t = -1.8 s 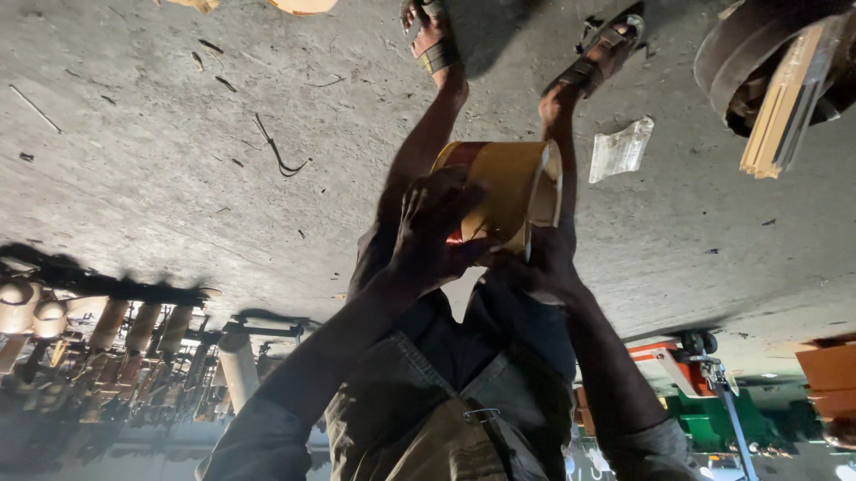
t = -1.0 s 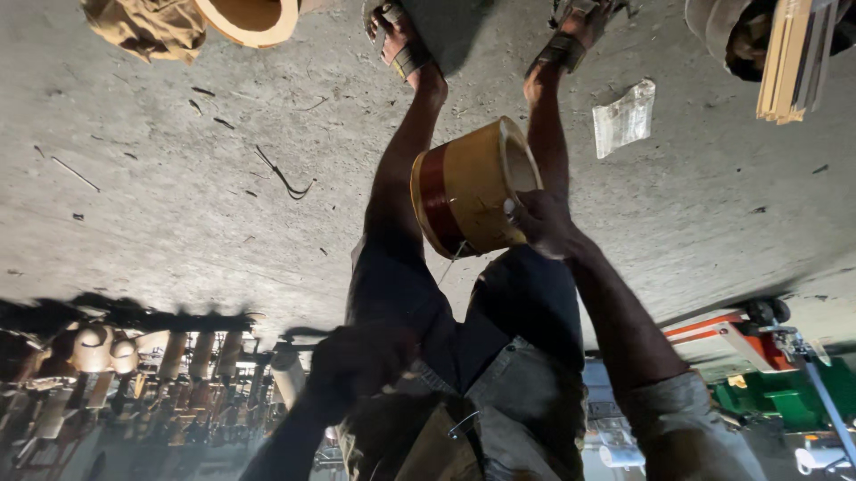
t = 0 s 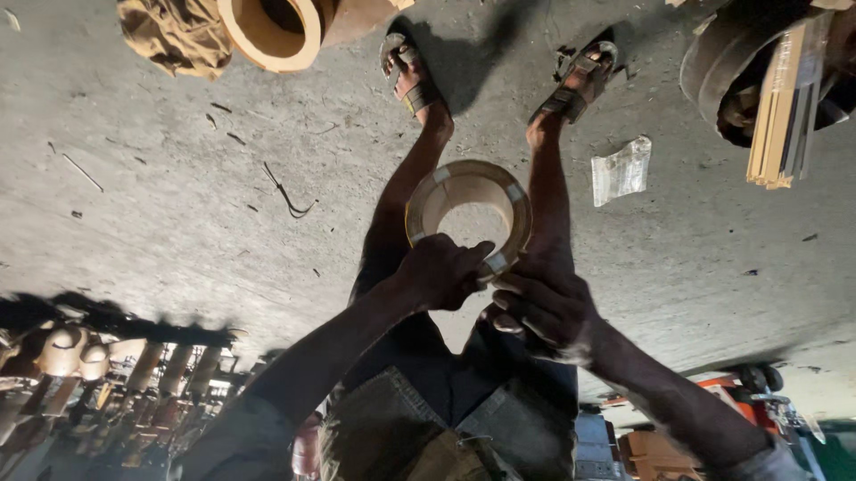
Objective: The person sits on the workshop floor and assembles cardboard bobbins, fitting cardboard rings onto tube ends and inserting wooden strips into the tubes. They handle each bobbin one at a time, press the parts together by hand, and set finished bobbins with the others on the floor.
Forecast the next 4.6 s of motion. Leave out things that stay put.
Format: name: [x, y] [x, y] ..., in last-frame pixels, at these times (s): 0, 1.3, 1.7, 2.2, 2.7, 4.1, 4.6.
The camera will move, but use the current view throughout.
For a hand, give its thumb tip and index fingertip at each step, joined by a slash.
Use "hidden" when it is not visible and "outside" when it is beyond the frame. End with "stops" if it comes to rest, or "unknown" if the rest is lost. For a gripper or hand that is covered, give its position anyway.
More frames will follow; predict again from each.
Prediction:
large paper-wrapped coil with copper band: [468, 220] [436, 171] [467, 218] outside [567, 480] outside outside
short paper strip with cardboard tab: hidden hidden [642, 161] outside outside outside outside
left hand: [481, 285]/[490, 242] [462, 203]/[449, 188] [488, 251]/[474, 234] outside outside/[601, 466] outside outside

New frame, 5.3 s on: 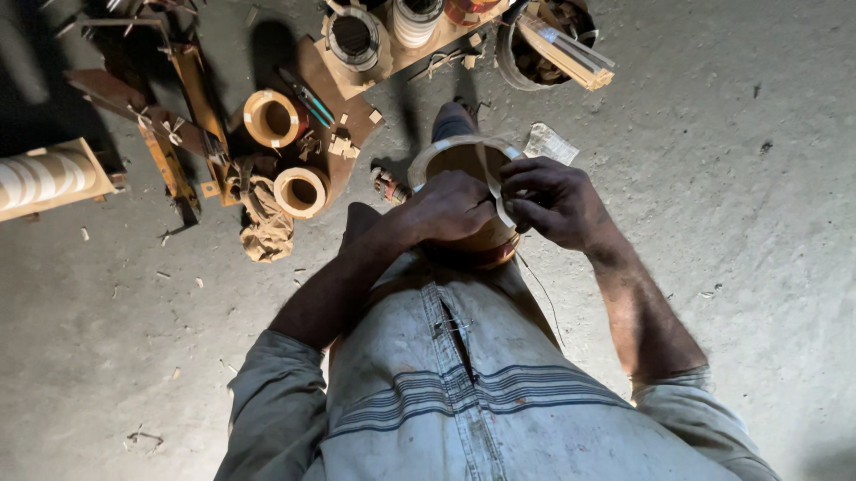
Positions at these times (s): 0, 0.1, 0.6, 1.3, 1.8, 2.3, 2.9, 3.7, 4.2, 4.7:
large paper-wrapped coil with copper band: [468, 200] [469, 199] [476, 202] [487, 203] [487, 208] [495, 209] [488, 207] [483, 207] [496, 214] [537, 198]
short paper strip with cardboard tab: [492, 184] [495, 180] [488, 181] [523, 209] [513, 219] [527, 230] [522, 236] hidden hidden hidden
left hand: [491, 208]/[487, 209] [489, 214]/[489, 212] [496, 184]/[507, 187] [502, 208]/[506, 193] [503, 219]/[496, 210] [508, 238]/[520, 221] [503, 243]/[522, 230] [495, 260]/[529, 200] [522, 187]/[541, 148] [520, 153]/[536, 144]
right hand: [512, 203]/[506, 190] [512, 202]/[507, 188] [524, 185]/[513, 155] [533, 232]/[522, 205] [528, 242]/[518, 207] [553, 243]/[547, 195] [579, 274]/[590, 243] [508, 251]/[501, 240] [528, 273]/[512, 172] [572, 229]/[549, 160]

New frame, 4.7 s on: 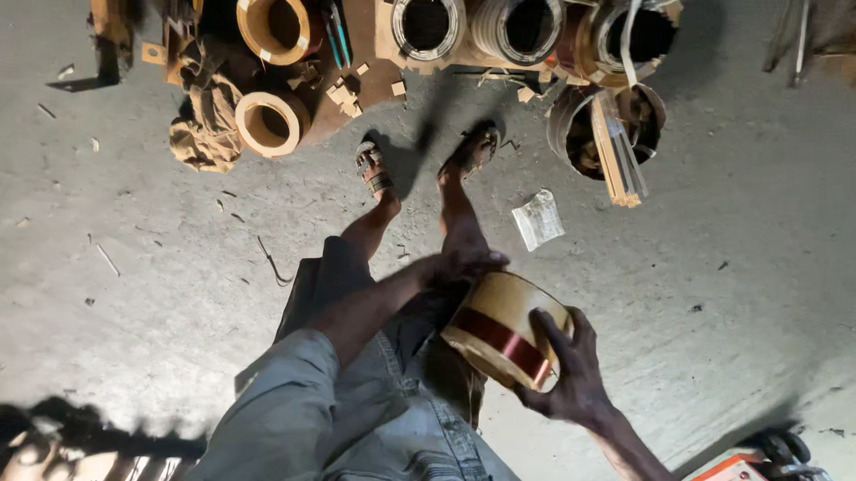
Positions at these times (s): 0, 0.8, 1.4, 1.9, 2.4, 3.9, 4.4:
large paper-wrapped coil with copper band: [508, 330] [441, 13] [460, 33] [449, 47] [455, 87] [433, 56] [433, 34]
pair of paper-wrapped lead strips: hidden hidden outside outside outside [424, 24] [421, 12]
left hand: [520, 273]/[538, 264] outside unknown
right hand: [522, 386]/[542, 311] [510, 99]/[492, 64] [493, 94]/[479, 72] [482, 122]/[471, 101] [485, 148]/[471, 135] [438, 116]/[426, 98] [498, 74]/[477, 71]

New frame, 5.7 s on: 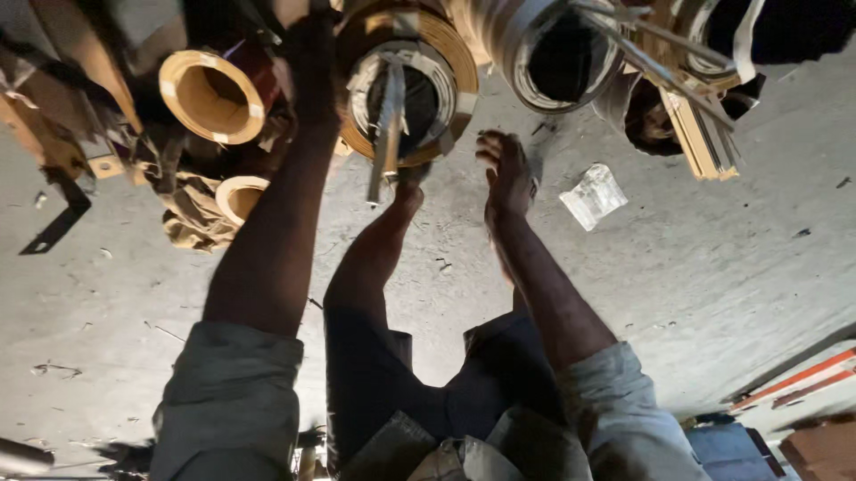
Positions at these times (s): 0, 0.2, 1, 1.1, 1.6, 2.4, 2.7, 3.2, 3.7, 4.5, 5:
large paper-wrapped coil with copper band: [404, 87] [407, 108] stops
long white cloth tape: [746, 33] [746, 33] [746, 33] [746, 33] [746, 33] outside [844, 203] [780, 299] [792, 328] [576, 179] [491, 40]
pair of paper-wrapped lead strips: [388, 130] [349, 133] hidden hidden hidden [396, 126] stops
left hand: [326, 15]/outside [247, 50]/[240, 33] [399, 93]/[402, 89] [391, 93]/[396, 87] [384, 87]/[379, 79] [506, 187]/[504, 183] [665, 108]/[652, 59] [655, 98]/[638, 64] [731, 91]/[777, 69] [423, 223]/[420, 211] [475, 91]/[507, 78]
right hand: [508, 127]/[484, 128] [489, 192]/[477, 193] [405, 112]/[395, 109] [402, 107]/[392, 105] [395, 100]/[389, 100] [777, 17]/[784, 16] outside [820, 334]/[833, 330] [804, 313]/[822, 310] [785, 119]/[778, 106] outside

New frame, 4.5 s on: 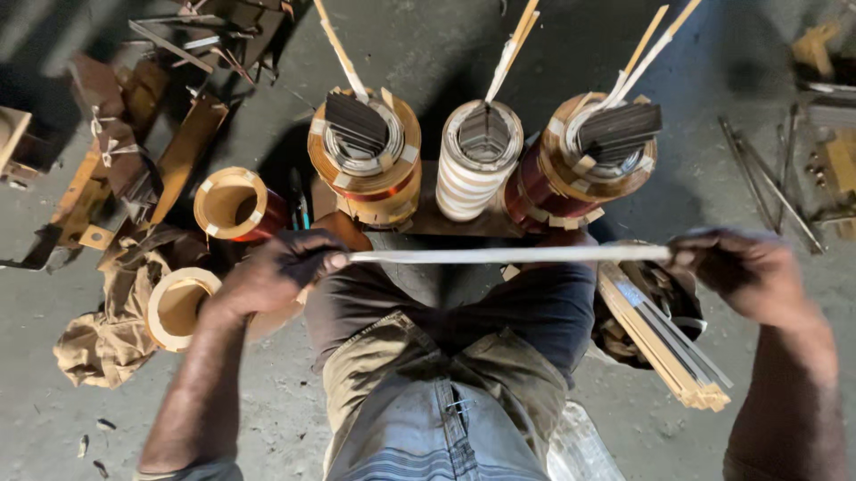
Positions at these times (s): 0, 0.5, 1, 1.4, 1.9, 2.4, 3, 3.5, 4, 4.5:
long white cloth tape: [506, 254] [426, 80] [428, 192] [441, 205] [446, 218] [451, 222] [459, 221] [456, 212] [475, 213] [463, 206]
left hand: [344, 260]/[346, 261] [394, 1]/[414, 6] [412, 226]/[419, 236] [440, 236]/[446, 245] [448, 243]/[456, 251] [446, 255]/[460, 237] [456, 226]/[469, 218] [469, 214]/[473, 214] [469, 218]/[475, 223] [472, 213]/[476, 207]
right hand: [698, 255]/[683, 239] [625, 27]/[640, 11] [524, 216]/[516, 193] [510, 223]/[507, 216] [494, 240]/[485, 237] [474, 259]/[464, 247] [459, 246]/[451, 246] [472, 246]/[461, 257] [478, 205]/[469, 204] [486, 223]/[490, 215]

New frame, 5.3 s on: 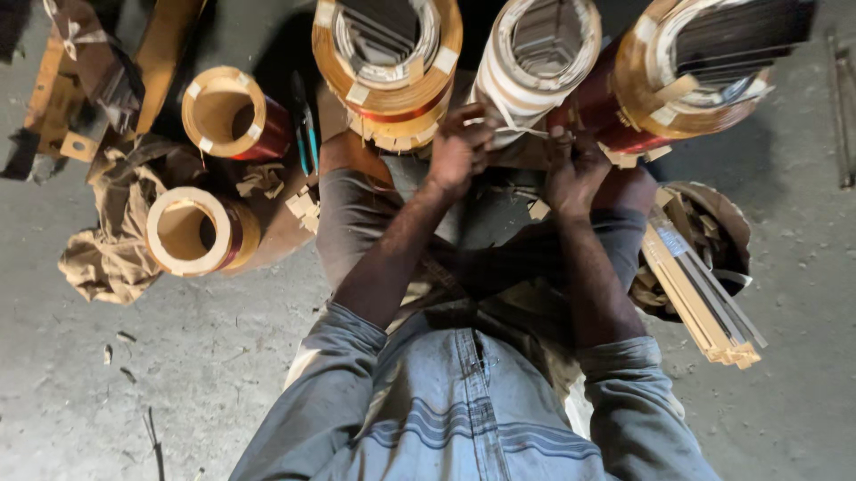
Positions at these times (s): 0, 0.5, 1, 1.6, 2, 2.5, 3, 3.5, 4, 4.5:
long white cloth tape: [512, 127] [527, 115] [524, 126] [511, 127] [517, 125] [514, 125] [509, 121] [514, 124] [513, 122] hidden
left hand: [493, 127]/[494, 112] [504, 116]/[508, 128] [502, 121]/[519, 132] [515, 134]/[519, 127] [510, 130]/[515, 134] [512, 130]/[511, 128] [507, 128]/[511, 118] [507, 135]/[508, 115] [499, 125]/[499, 104] [450, 137]/[454, 119]
right hand: [558, 123]/[555, 140] [566, 114]/[562, 113] [555, 139]/[550, 129] [509, 145]/[504, 140] [531, 147]/[533, 143] [531, 123]/[536, 114] [525, 118]/[519, 119] [524, 137]/[526, 128] [541, 121]/[548, 111] [690, 233]/[696, 226]

